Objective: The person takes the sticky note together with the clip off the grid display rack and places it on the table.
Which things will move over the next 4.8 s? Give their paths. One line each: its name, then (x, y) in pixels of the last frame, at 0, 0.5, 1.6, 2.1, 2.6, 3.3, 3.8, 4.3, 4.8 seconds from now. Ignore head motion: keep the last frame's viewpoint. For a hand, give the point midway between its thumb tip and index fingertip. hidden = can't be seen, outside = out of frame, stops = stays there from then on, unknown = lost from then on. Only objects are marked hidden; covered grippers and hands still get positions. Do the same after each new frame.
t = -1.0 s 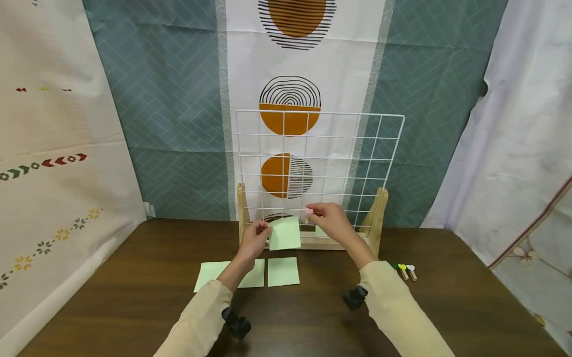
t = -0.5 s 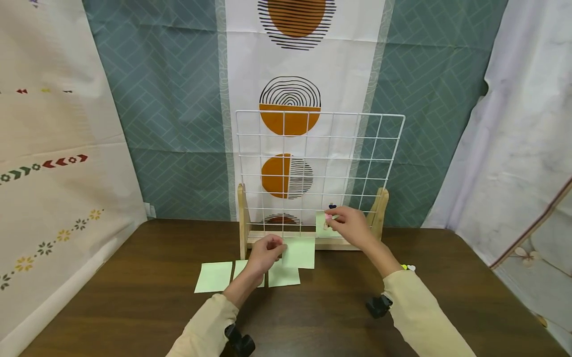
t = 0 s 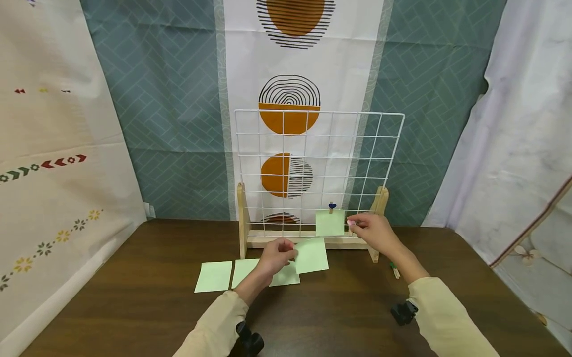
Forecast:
light green sticky note: (311, 255) (318, 263) (314, 270) stops
pink-topped wooden clip: (349, 226) (382, 237) (420, 263) (422, 270) stops
left hand: (293, 252) (303, 258) (298, 264) (301, 264) (301, 262) (297, 259) (292, 251) (303, 233) (311, 221)
right hand: (347, 223) (379, 234) (418, 260) (419, 267) (419, 265) (415, 254) (403, 237) (364, 216) (338, 203)

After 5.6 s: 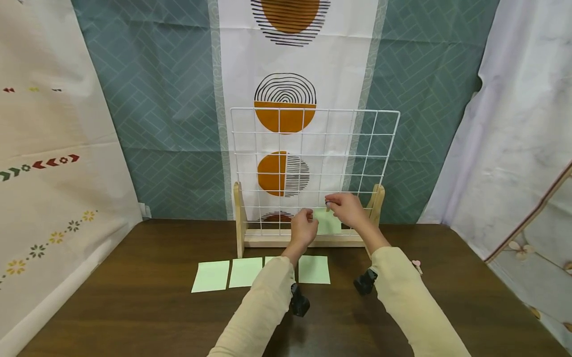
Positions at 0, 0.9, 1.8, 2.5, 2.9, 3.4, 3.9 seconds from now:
light green sticky note: (327, 222) (329, 223) (324, 233) (341, 260) (348, 266) stops
blue-topped wooden clip: (328, 205) (326, 201) (340, 208) (364, 220) (386, 234) (409, 245) (426, 265)
left hand: (312, 216) (313, 213) (307, 223) (324, 249) (331, 255) stops
right hand: (324, 201) (323, 197) (334, 208) (361, 218) (384, 230) (406, 241) (424, 260)

